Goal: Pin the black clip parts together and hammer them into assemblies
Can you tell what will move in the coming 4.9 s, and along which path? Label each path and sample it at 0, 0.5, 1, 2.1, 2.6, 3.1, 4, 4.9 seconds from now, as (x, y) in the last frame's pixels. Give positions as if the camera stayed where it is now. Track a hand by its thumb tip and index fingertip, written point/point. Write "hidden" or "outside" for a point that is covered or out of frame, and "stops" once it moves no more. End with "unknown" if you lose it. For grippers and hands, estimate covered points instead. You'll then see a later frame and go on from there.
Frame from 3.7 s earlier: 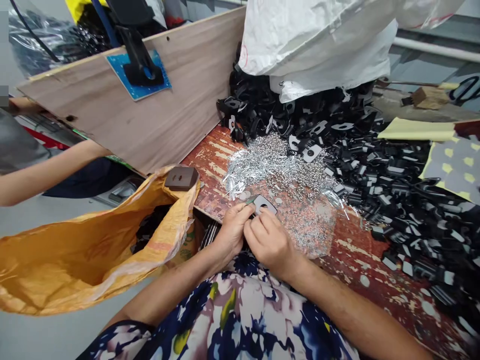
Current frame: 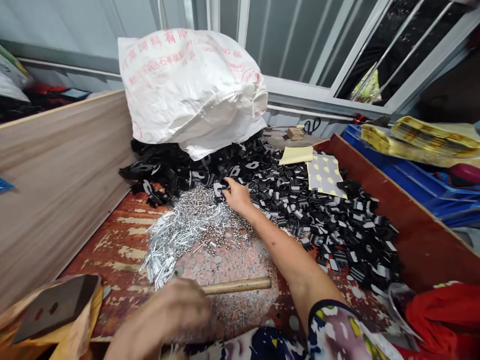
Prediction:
black clip plate with hole: (220, 188) (211, 285) (199, 274) (208, 272) (158, 293) (175, 309) (160, 313) (186, 290)
small black clip jaw: hidden hidden (276, 192) (209, 288) (152, 314) (170, 327) (152, 330) (178, 307)
right hand: (225, 189)/(226, 179) (216, 288)/(210, 275) (277, 200)/(272, 195) (217, 277)/(202, 278) (233, 266)/(224, 266) (215, 272)/(212, 276) (204, 251)/(201, 255) (206, 301)/(185, 300)

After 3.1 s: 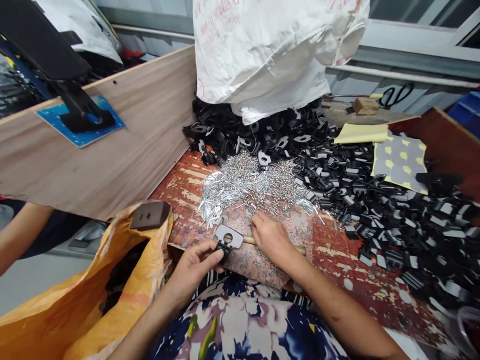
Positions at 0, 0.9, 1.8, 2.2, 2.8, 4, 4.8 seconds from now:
wooden-handled hammer: (253, 241) (253, 241) (253, 241) (253, 241) (253, 241) (245, 240) (231, 248)
black clip plate with hole: (228, 239) (216, 239) (235, 230) (222, 231) (226, 233) (195, 257) (195, 257)
small black clip jaw: (223, 250) (210, 248) (228, 240) (215, 240) (222, 244) hidden hidden
thin metal pin: hidden hidden hidden (228, 207) (223, 237) (198, 252) hidden
left hand: (228, 250)/(226, 258) (212, 246)/(206, 256) (235, 238)/(226, 253) (216, 236)/(214, 244) (220, 227)/(221, 234) (192, 250)/(199, 253) (195, 247)/(201, 257)
right hand: (255, 226)/(252, 229) (247, 207)/(244, 210) (252, 243)/(237, 235) (232, 208)/(235, 211) (229, 233)/(229, 238) (258, 247)/(260, 246) (251, 258)/(237, 241)

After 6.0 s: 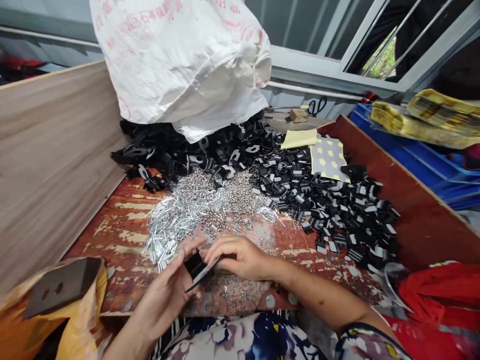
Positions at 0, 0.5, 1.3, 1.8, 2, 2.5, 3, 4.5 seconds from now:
black clip plate with hole: (201, 270) (209, 273) (219, 251) (210, 261) (206, 262) (200, 259) (214, 249) (200, 274)
small black clip jaw: hidden (267, 178) (212, 269) (201, 282) (197, 281) (186, 279) (208, 270) (188, 292)
left hand: (191, 249)/(203, 241) (194, 268)/(196, 264) (213, 270)/(214, 274) (203, 286)/(202, 297) (197, 282)/(198, 295) (186, 281)/(184, 285) (209, 265)/(202, 281) (190, 267)/(192, 278)
right hand: (213, 262)/(204, 274) (269, 180)/(263, 176) (224, 258)/(204, 255) (210, 278)/(188, 275) (206, 277)/(185, 273) (217, 234)/(218, 240) (212, 264)/(209, 266) (198, 276)/(194, 283)

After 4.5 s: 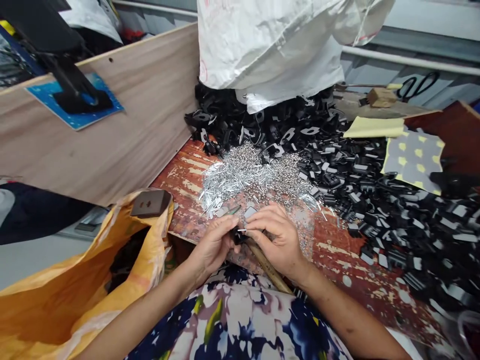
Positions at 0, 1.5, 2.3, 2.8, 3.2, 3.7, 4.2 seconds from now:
wooden-handled hammer: (264, 262) (250, 230) (244, 234) (264, 241) stops
black clip plate with hole: (239, 232) (195, 250) (190, 250) hidden hidden hidden hidden
thin metal pin: (242, 231) (199, 244) hidden hidden hidden hidden hidden
left hand: (241, 219)/(239, 229) (194, 241)/(197, 253) (187, 242)/(191, 249) (180, 244)/(181, 242) (227, 228)/(227, 225) unknown
right hand: (248, 228)/(245, 232) (263, 247)/(263, 244) (261, 248)/(249, 234) (271, 179)/(266, 176) (275, 162)/(270, 153) (334, 249)/(323, 234) (358, 249)/(363, 240)

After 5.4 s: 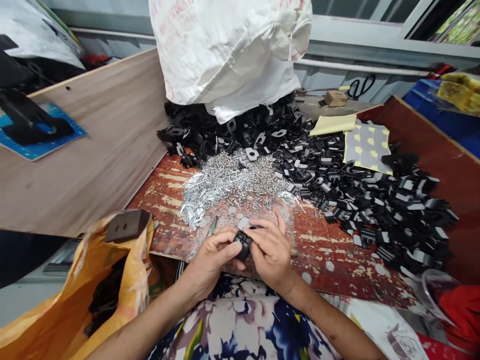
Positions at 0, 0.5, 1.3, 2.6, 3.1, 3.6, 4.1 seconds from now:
wooden-handled hammer: (214, 226) (214, 226) (214, 226) (214, 226) (214, 226) (214, 226) (233, 237)
black clip plate with hole: (244, 229) (222, 240) (215, 235) (224, 223) (224, 219) (217, 227) (173, 263)
small black clip jaw: (243, 243) (218, 252) (215, 255) (210, 233) (218, 235) (207, 237) hidden
thin metal pin: hidden hidden hidden (236, 219) (217, 228) (195, 244) (176, 258)
left hand: (245, 245)/(247, 251) (220, 254)/(220, 260) (220, 261)/(212, 266) (207, 218)/(214, 228) (214, 220)/(216, 228) (206, 242)/(204, 238) (169, 256)/(179, 257)
right hand: (253, 240)/(239, 232) (238, 243)/(225, 240) (223, 249)/(227, 251) (247, 217)/(236, 219) (221, 231)/(216, 237) (208, 251)/(214, 253) (243, 242)/(243, 238)

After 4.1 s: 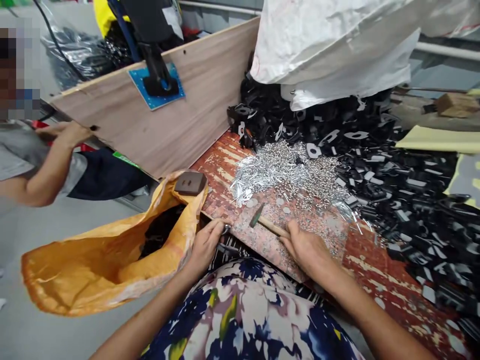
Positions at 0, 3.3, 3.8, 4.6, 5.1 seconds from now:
wooden-handled hammer: (275, 228) (311, 250) stops
black clip plate with hole: (313, 150) hidden hidden (282, 233) (290, 225)
small black clip jaw: hidden hidden (435, 288) (413, 266) (321, 222)
right hand: (284, 236)/(285, 233) (368, 244)/(386, 230) (447, 304)/(428, 288) (413, 269)/(406, 263) (319, 221)/(314, 218)

